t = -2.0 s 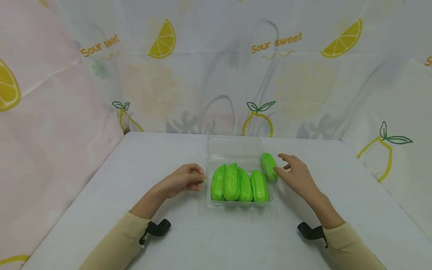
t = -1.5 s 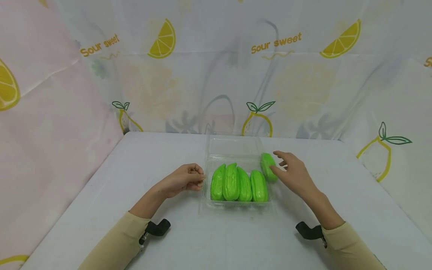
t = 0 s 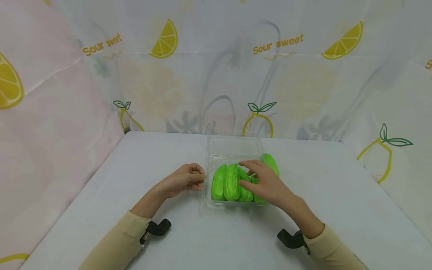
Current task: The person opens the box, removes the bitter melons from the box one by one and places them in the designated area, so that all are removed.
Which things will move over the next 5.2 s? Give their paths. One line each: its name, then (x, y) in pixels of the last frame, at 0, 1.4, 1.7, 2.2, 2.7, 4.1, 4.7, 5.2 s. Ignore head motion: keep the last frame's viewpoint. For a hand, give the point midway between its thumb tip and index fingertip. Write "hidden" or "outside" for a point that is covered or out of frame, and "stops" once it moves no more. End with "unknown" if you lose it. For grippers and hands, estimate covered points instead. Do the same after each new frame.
green bitter melon: (232, 182) (229, 179) (228, 179) (229, 179) (230, 179) (249, 163) (262, 154) (277, 150)
right hand: (235, 174) (220, 182) (220, 181) (222, 181) (224, 181) (246, 165) (262, 156) (276, 151)

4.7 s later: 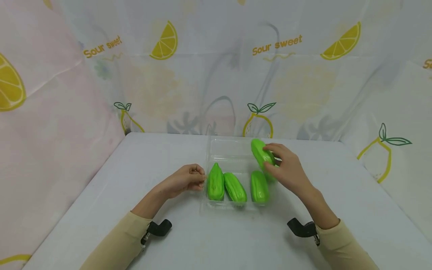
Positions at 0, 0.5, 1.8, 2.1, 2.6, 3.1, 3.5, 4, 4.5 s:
green bitter melon: (262, 154) (277, 150) (284, 161) stops
right hand: (261, 156) (275, 151) (280, 162) (280, 164) (279, 163) (280, 161) (280, 158) (275, 156) (263, 161)

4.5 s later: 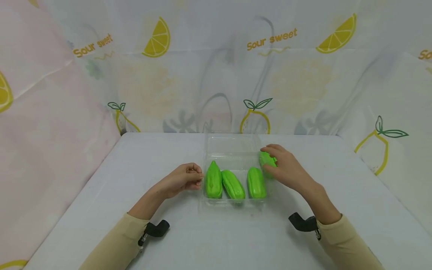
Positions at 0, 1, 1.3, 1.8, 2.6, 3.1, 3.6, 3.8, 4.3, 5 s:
green bitter melon: (256, 183) (256, 183) (255, 185) (252, 184) (250, 184) (249, 184) (249, 183) (248, 181) (249, 176) (253, 166)
right hand: (260, 158) (247, 177) (246, 180) (244, 182) (243, 186) (241, 187) (241, 184) (241, 184) (243, 179) (246, 168)

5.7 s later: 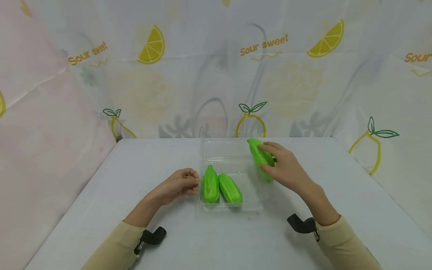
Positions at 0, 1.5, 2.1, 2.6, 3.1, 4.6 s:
green bitter melon: (261, 154) (283, 146) (287, 151) (289, 155) (289, 160) (289, 161)
right hand: (256, 156) (279, 146) (283, 150) (285, 155) stops

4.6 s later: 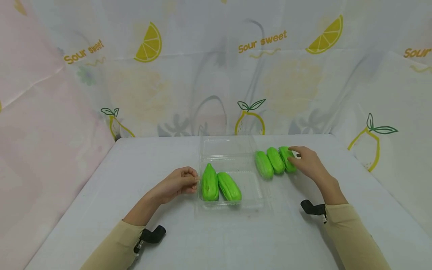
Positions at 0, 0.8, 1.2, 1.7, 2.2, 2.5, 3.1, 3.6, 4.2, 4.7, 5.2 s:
right hand: (285, 153) (279, 149) (272, 149) (262, 154) (251, 161) (247, 164) (239, 169) (232, 175) (223, 179) (219, 182) (219, 186)

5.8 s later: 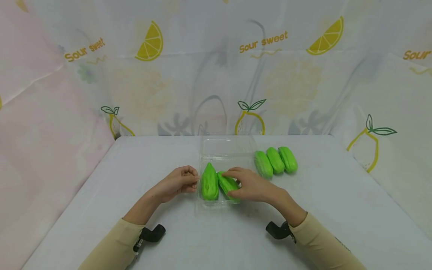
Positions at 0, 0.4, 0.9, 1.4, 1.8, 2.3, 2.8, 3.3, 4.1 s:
green bitter melon: (229, 186) (229, 185) (232, 180) (236, 174) (240, 172) (245, 165) (253, 159) (260, 154) (270, 150)
right hand: (221, 184) (223, 184) (226, 179) (231, 173) (233, 171) (239, 165) (247, 157) (255, 152) (265, 148)

